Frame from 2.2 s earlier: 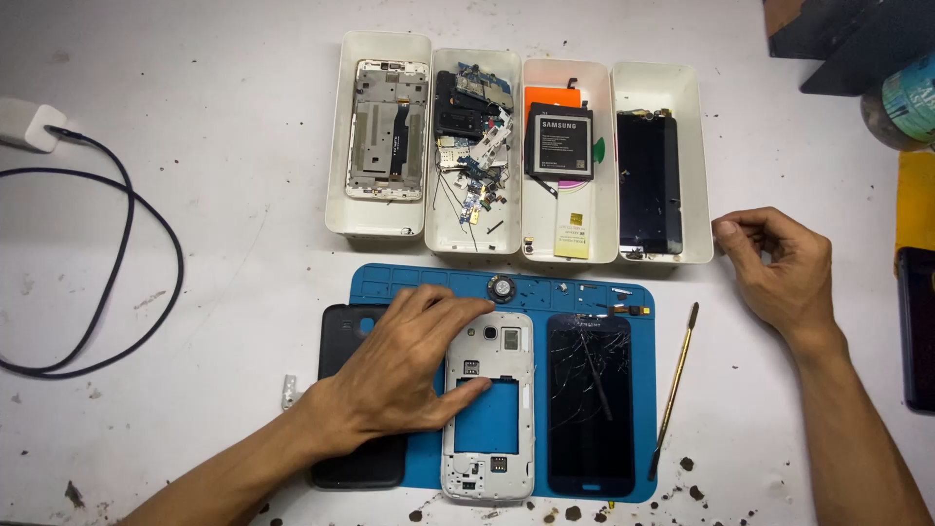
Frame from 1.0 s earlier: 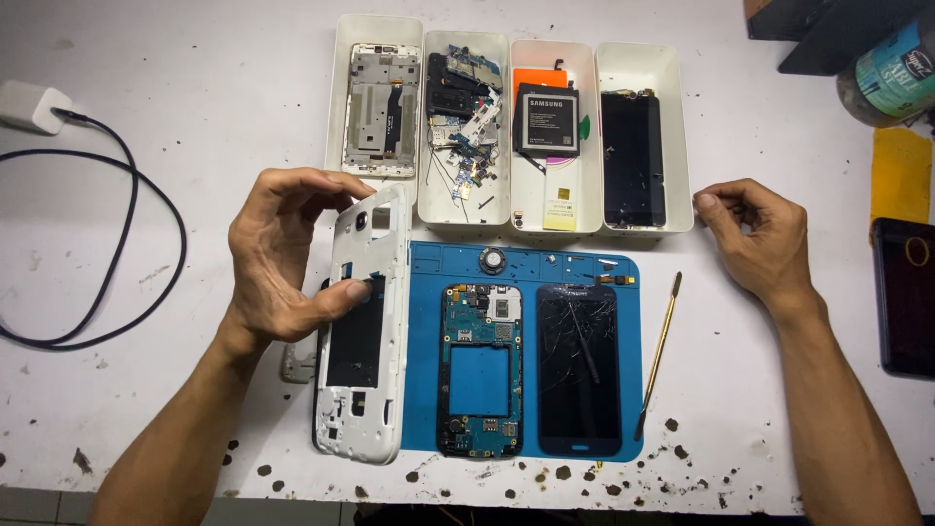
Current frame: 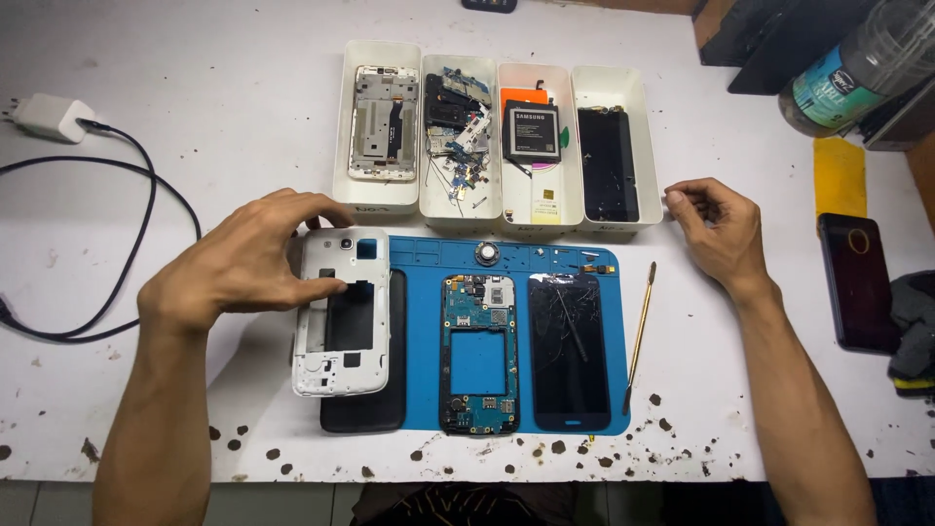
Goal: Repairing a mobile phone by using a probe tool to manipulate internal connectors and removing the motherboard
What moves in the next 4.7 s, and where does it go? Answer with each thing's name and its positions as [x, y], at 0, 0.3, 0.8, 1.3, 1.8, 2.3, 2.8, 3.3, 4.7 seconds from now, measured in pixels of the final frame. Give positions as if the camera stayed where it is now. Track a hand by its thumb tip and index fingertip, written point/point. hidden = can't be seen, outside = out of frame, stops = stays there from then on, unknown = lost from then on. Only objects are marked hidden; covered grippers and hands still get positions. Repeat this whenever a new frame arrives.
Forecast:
white phone midframe: [342, 311] [324, 314] stops
left hand: [343, 287]/[350, 227] [330, 293]/[340, 235] [322, 292]/[330, 234] [320, 291]/[329, 236] [321, 289]/[330, 234] [340, 248]/[342, 205] [401, 268]/[411, 249] [439, 302]/[448, 291] [431, 269]/[420, 269]
right hand: [671, 196]/[668, 194] [667, 199]/[666, 193] [481, 299]/[479, 292] [475, 297]/[467, 286] [473, 287]/[473, 289] [502, 296]/[500, 279] [502, 296]/[497, 279] [498, 313]/[495, 289] [642, 310]/[639, 291]

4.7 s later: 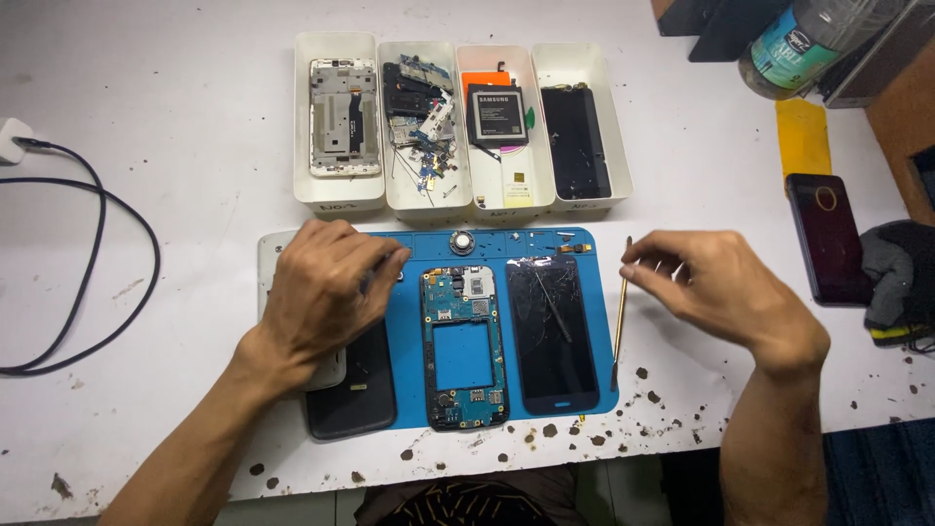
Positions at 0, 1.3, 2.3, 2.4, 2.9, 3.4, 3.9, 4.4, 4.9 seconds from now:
brass pry tool: [621, 313] [683, 321] [526, 255] [525, 263] [519, 303] [526, 367] [493, 396] [523, 312] [518, 372]
left hand: [407, 257]/[396, 258] [362, 238]/[363, 202] [448, 322]/[459, 297] stops
right hand: [625, 279]/[622, 261] [703, 324]/[687, 305] [520, 271]/[518, 261] [521, 276]/[520, 266] [500, 305]/[495, 308] [507, 340]/[506, 342] [493, 363]/[494, 372] [507, 313]/[496, 315] [503, 349]/[491, 347]

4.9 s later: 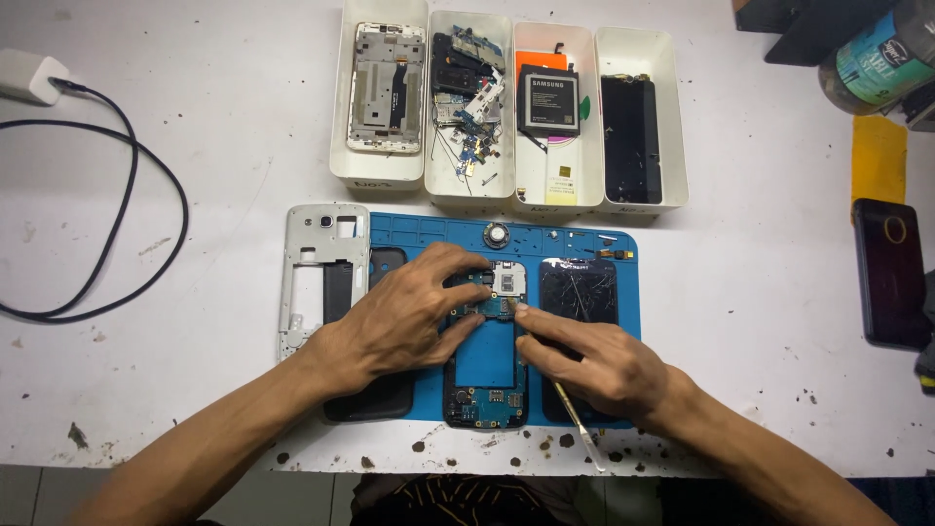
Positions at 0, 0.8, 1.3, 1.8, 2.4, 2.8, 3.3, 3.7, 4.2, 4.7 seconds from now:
brass pry tool: [558, 389] [635, 278] [629, 278] [624, 278] [605, 321] [576, 388] [597, 316] [579, 317] [547, 402] [565, 385]
left hand: [478, 310]/[488, 294] [478, 312]/[487, 295] [477, 314]/[486, 296] [477, 312]/[489, 294] [477, 310]/[485, 295] [479, 309]/[487, 293] [477, 311]/[487, 293] [477, 311]/[487, 295] [482, 321]/[487, 293] [505, 293]/[510, 274]
right hand: [532, 351]/[519, 348] [582, 281]/[565, 283] [588, 280]/[567, 276] [583, 282]/[565, 281] [562, 311]/[548, 308] [546, 347]/[534, 346] [553, 305]/[539, 299] [544, 309]/[530, 306] [526, 361]/[511, 349] [537, 356]/[524, 339]

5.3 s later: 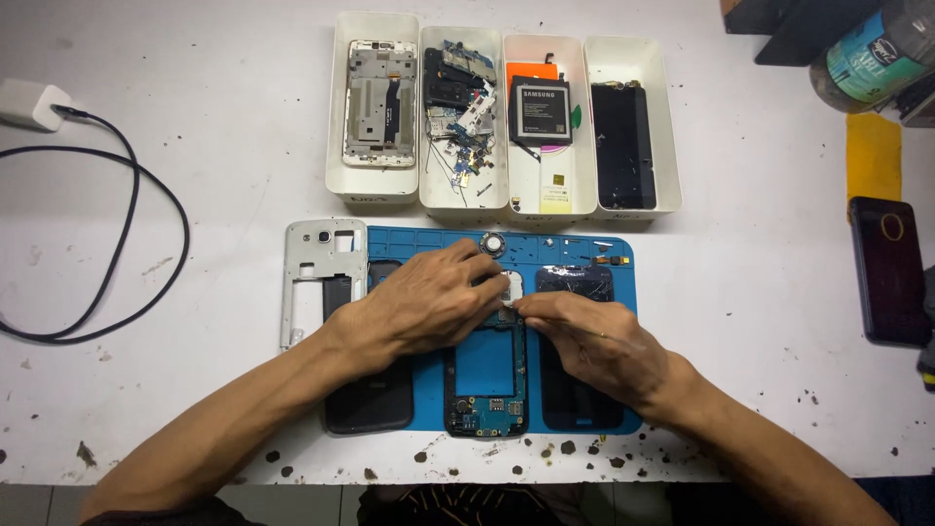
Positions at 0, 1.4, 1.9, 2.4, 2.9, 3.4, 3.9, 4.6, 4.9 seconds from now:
brass pry tool: [573, 326] [617, 306] [594, 335] [613, 289] [631, 277] [579, 265] [549, 243] [490, 304] [466, 321]
left hand: [502, 296]/[498, 291] [497, 298]/[500, 289] [496, 297]/[498, 288] [487, 311]/[498, 288] [483, 317]/[492, 273] [476, 324]/[481, 291] [471, 321]/[477, 292] [467, 322]/[470, 273] [467, 326]/[461, 269]
right hand: [533, 316]/[519, 314] [563, 301]/[544, 297] [550, 323]/[530, 324] [558, 300]/[541, 305] [578, 286]/[561, 284] [526, 275]/[519, 275] [509, 266]/[505, 269] [507, 292]/[492, 300] [499, 300]/[484, 310]

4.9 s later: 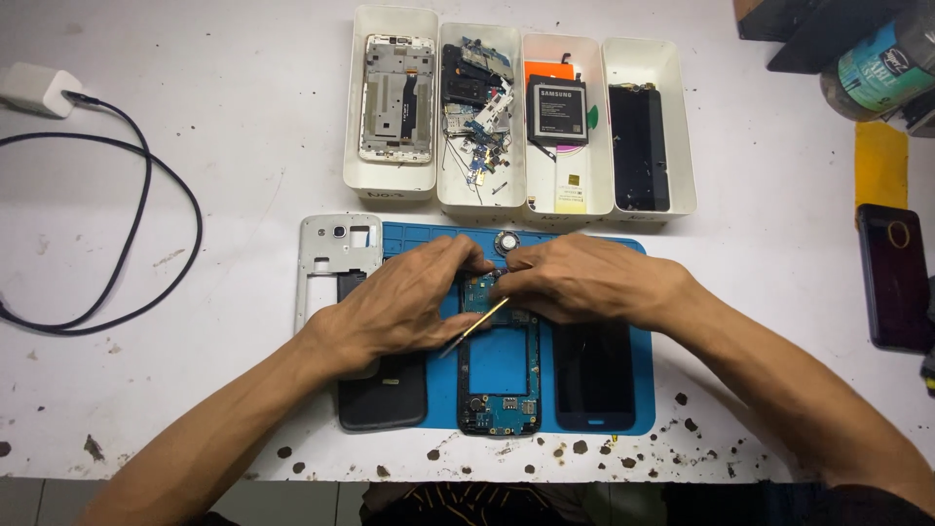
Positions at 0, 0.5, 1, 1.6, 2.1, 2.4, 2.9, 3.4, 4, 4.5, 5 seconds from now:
brass pry tool: [485, 317] [478, 288] [611, 270] [591, 341] [577, 392] [541, 411] [599, 355] [565, 405] [602, 382] [642, 266] [634, 238]
left hand: [485, 322]/[481, 265] [483, 322]/[480, 275] [490, 317]/[490, 294] [490, 319]/[491, 290] [487, 318]/[504, 312] [483, 322]/[502, 307] [489, 322]/[508, 303] [515, 309]/[514, 275] [512, 290]/[501, 283] [507, 298]/[513, 278] [491, 320]/[500, 281]
right hand: [519, 297]/[503, 306] [500, 301]/[492, 289] [571, 290]/[570, 267] [543, 323]/[544, 322] [544, 352]/[546, 357] [519, 376]/[538, 378] [549, 341]/[543, 324] [535, 361]/[530, 347] [549, 357]/[548, 330] [592, 272]/[581, 268] [585, 250]/[575, 225]

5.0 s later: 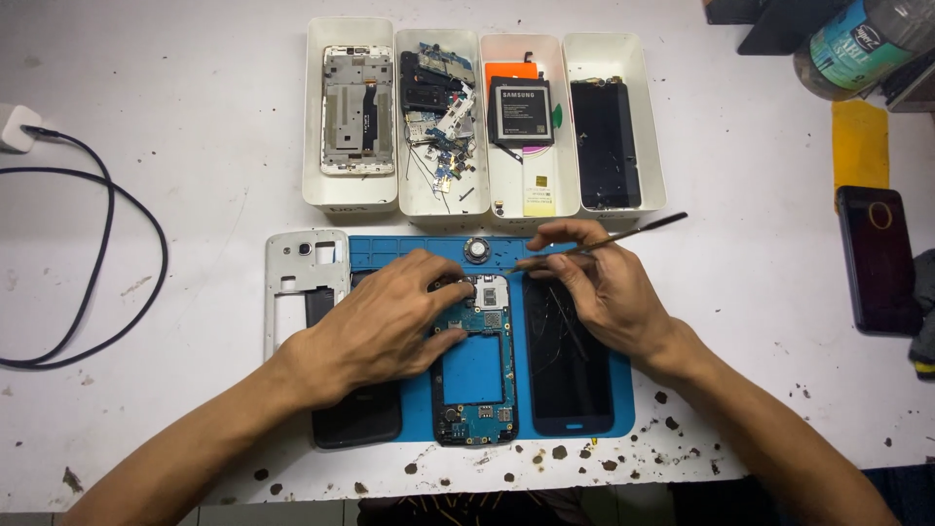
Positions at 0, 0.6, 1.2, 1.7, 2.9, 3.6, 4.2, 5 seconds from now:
brass pry tool: [599, 243] [587, 221] [582, 220] [599, 235] [595, 244] [586, 277] [599, 271] [575, 287]
right hand: [550, 256]/[540, 231] [546, 242]/[541, 228] [554, 234]/[546, 228] [549, 257]/[545, 249] [550, 259]/[541, 252] [569, 278]/[622, 230] [638, 265]/[647, 258] [574, 286]/[580, 283]

